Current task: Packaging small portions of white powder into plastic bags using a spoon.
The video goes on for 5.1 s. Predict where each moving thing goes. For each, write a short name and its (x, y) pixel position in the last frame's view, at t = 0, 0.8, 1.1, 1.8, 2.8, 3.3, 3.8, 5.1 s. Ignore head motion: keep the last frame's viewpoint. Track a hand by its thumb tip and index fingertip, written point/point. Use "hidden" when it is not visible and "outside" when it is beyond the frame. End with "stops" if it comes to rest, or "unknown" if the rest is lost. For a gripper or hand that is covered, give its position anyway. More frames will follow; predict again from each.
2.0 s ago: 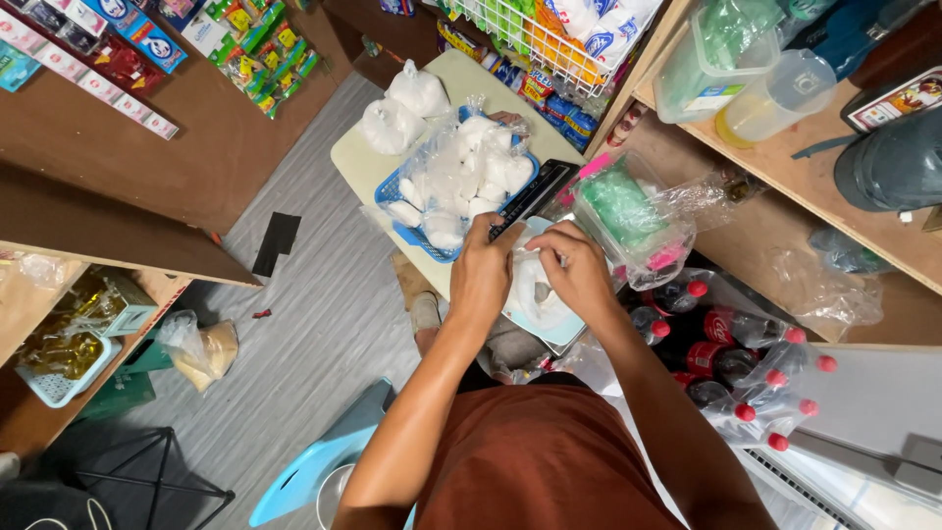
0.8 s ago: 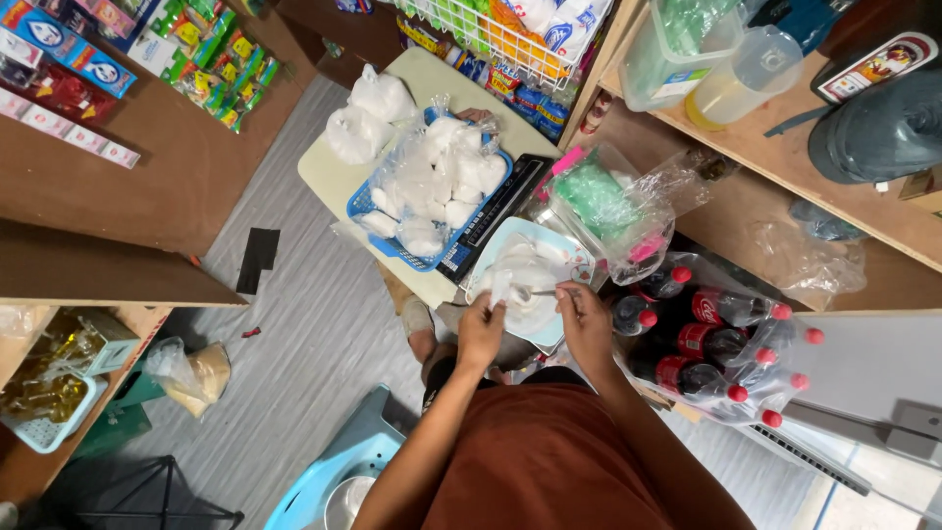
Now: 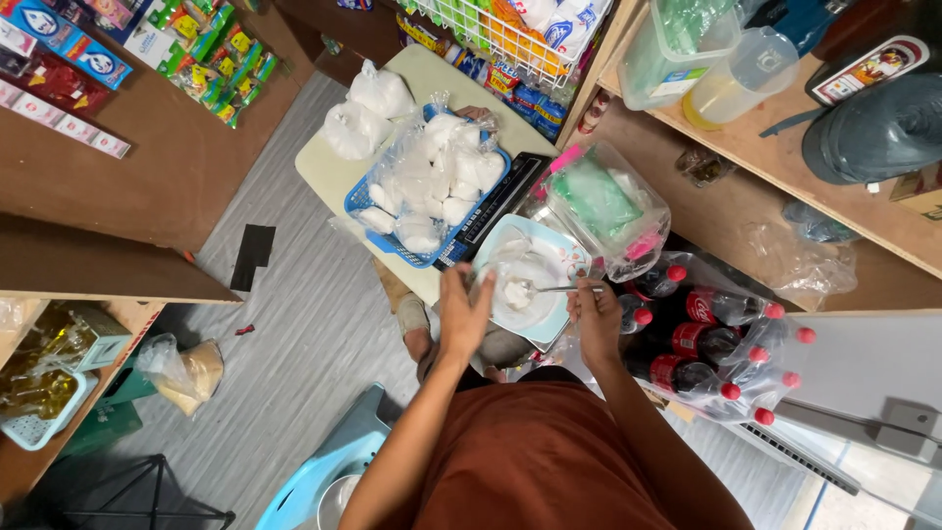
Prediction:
metal spoon: (552, 289) (559, 285) (550, 288) (554, 284) (538, 254) (547, 286) stops
left hand: (492, 274)/(475, 275) (493, 220)/(482, 213) (471, 268)/(459, 266) (491, 255)/(482, 244) (489, 245)/(478, 238) (502, 267)/(477, 260) (501, 289)/(500, 289) (502, 270)/(484, 271)
right hand: (584, 282)/(577, 281) (599, 244)/(600, 233) (595, 300)/(594, 298) (588, 284)/(578, 280) (573, 268)/(574, 258) (582, 290)/(574, 280) (578, 282)/(563, 282) (574, 301)/(565, 296)

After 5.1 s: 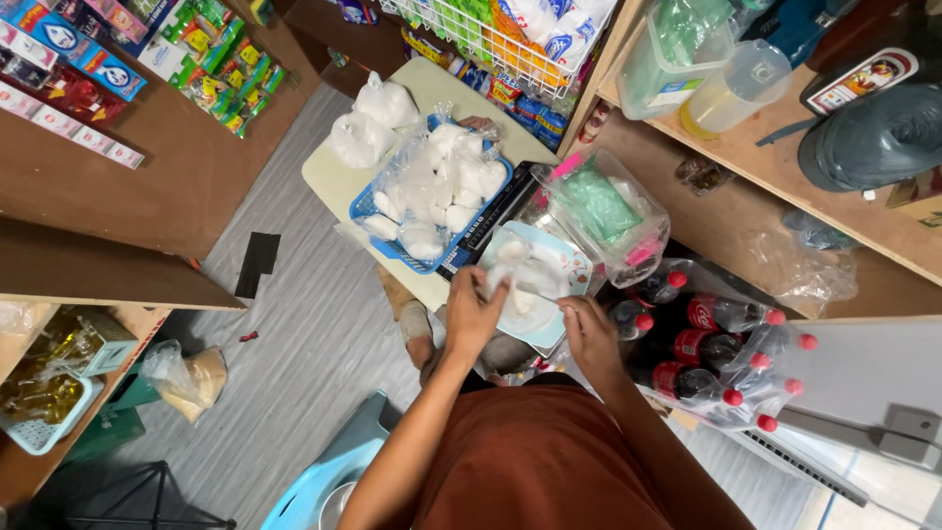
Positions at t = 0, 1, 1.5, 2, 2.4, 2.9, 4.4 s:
metal spoon: (546, 297) (570, 258) (556, 262) (538, 288) (559, 286) (559, 283) (539, 297)
small clear plastic bag: (520, 296) (517, 291) (515, 292) (502, 288) (510, 289) (512, 290) (453, 180)
left hand: (502, 279)/(484, 279) (498, 252)/(487, 265) (489, 260)/(487, 275) (509, 307)/(508, 299) (512, 312)/(507, 314) (512, 306)/(493, 322) (460, 198)/(474, 208)
right hand: (574, 309)/(565, 304) (626, 259)/(610, 258) (594, 276)/(585, 272) (564, 284)/(558, 281) (597, 284)/(582, 281) (604, 278)/(590, 281) (569, 283)/(582, 263)

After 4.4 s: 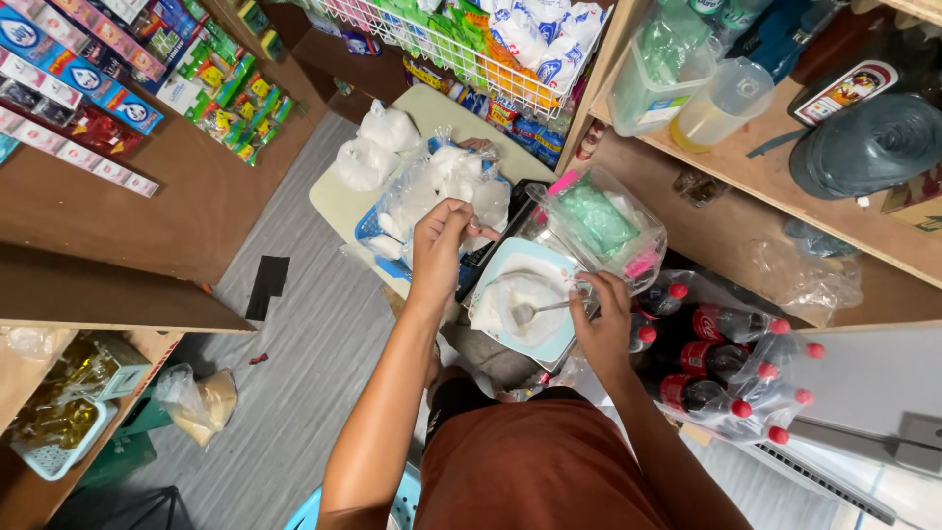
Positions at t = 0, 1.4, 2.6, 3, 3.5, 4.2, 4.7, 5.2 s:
small clear plastic bag: (458, 191) (478, 268) (496, 310) (427, 273) (427, 267) (427, 251) (424, 259) (424, 259)
left hand: (464, 209)/(477, 218) (424, 210)/(466, 192) (514, 332)/(523, 320) (437, 278)/(448, 275) (431, 278)/(436, 276) (434, 269)/(438, 265) (507, 218)/(502, 197) (535, 213)/(537, 215)
right hand: (573, 293)/(585, 272) (512, 281)/(496, 258) (500, 303)/(484, 306) (537, 291)/(529, 259) (583, 313)/(584, 284) (603, 309)/(601, 287) (590, 293)/(598, 266) (604, 286)/(611, 265)

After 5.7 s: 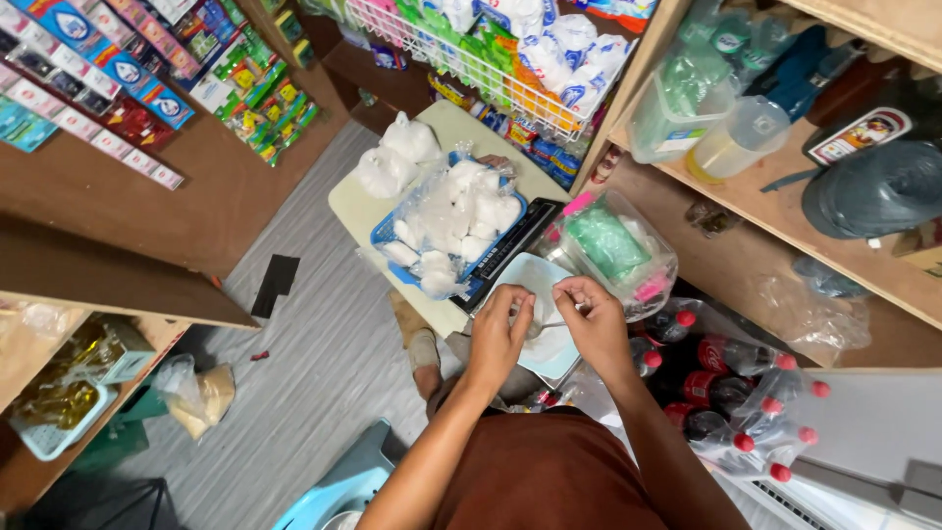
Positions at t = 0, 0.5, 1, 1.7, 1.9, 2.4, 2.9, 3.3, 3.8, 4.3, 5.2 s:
metal spoon: (554, 320) (554, 320) (554, 320) (585, 292) (577, 293) (559, 300) (563, 301) (573, 302) (576, 286) (566, 278) (562, 288)
small clear plastic bag: (542, 305) (517, 293) (513, 301) (558, 292) (543, 294) (522, 297) (521, 301) (523, 301) (522, 300) (524, 300) (516, 302)
left hand: (534, 301)/(527, 298) (495, 290)/(483, 292) (498, 306)/(492, 296) (554, 294)/(547, 266) (527, 289)/(519, 261) (484, 291)/(486, 270) (488, 285)/(498, 269) (500, 272)/(496, 266) (489, 274)/(493, 254) (504, 279)/(494, 262) (488, 269)/(482, 262)
right hand: (556, 293)/(555, 290) (554, 304)/(554, 302) (564, 324)/(571, 317) (587, 297)/(587, 294) (581, 303)/(581, 296) (577, 304)/(577, 298) (593, 302)/(583, 300) (614, 306)/(600, 308) (621, 290)/(605, 293) (599, 281)/(587, 283) (598, 305)/(590, 301)

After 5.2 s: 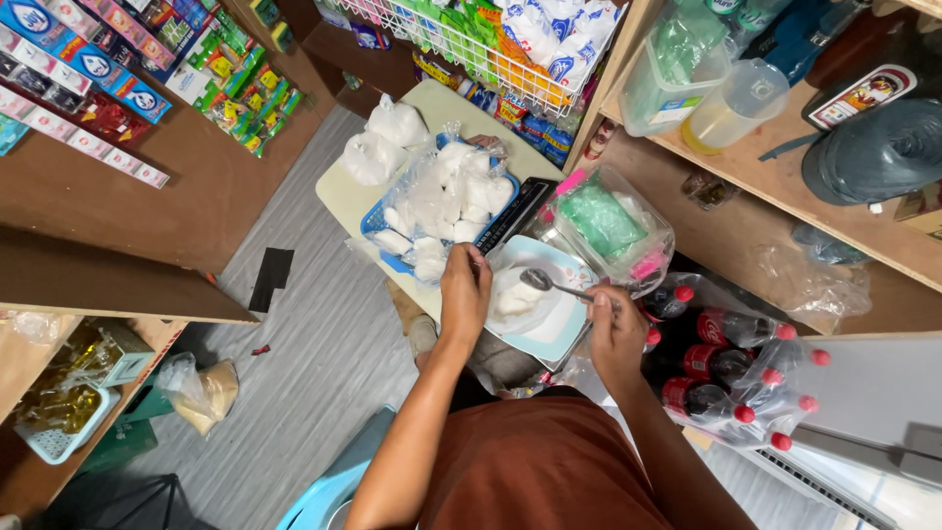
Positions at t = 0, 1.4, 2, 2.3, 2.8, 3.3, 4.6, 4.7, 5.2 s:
metal spoon: (561, 287) (564, 274) (503, 279) (554, 295) (544, 306) stops
small clear plastic bag: (514, 296) (516, 295) (510, 299) (508, 297) (506, 281) (495, 303) (493, 296) (494, 293) (536, 246)
left hand: (484, 264)/(478, 257) (486, 275)/(482, 259) (482, 276)/(480, 258) (470, 269)/(466, 252) (481, 274)/(481, 245) (475, 295)/(477, 288) (473, 292)/(467, 286) (471, 284)/(464, 278) (528, 226)/(522, 219)
right hand: (598, 295)/(590, 291) (603, 263)/(587, 267) (532, 287)/(527, 279) (598, 280)/(585, 283) (533, 268)/(536, 247) (523, 294)/(512, 296) (574, 301)/(570, 296) (583, 305)/(583, 302) (575, 292)/(581, 286)

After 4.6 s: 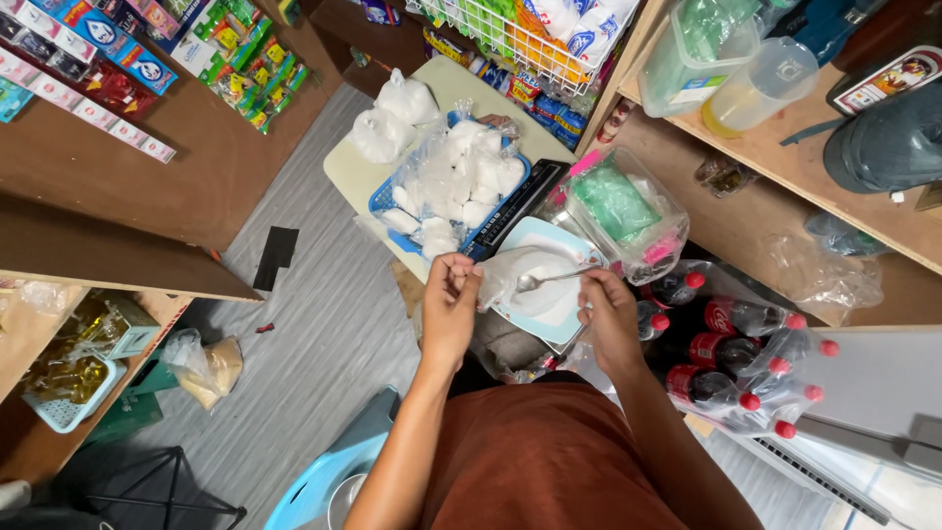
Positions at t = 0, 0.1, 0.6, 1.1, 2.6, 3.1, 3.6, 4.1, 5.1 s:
metal spoon: (555, 277) (555, 277) (555, 277) (586, 268) (599, 240) (571, 240) (534, 277) (552, 284) (554, 236)
small clear plastic bag: (500, 275) (502, 272) (544, 227) (523, 269) (527, 281) (527, 282) (516, 285) (519, 283) (527, 278)
left hand: (480, 271)/(474, 264) (478, 262)/(471, 257) (537, 206)/(531, 198) (521, 281)/(495, 269) (519, 238)/(519, 237) (514, 231)/(517, 233) (499, 291)/(499, 286) (502, 273)/(493, 267) (513, 232)/(512, 232)
right hand: (581, 283)/(577, 278) (590, 287)/(590, 285) (582, 275)/(588, 269) (583, 273)/(580, 267) (619, 247)/(611, 237) (569, 264)/(566, 252) (558, 285)/(554, 276) (586, 281)/(580, 276) (562, 246)/(558, 237)

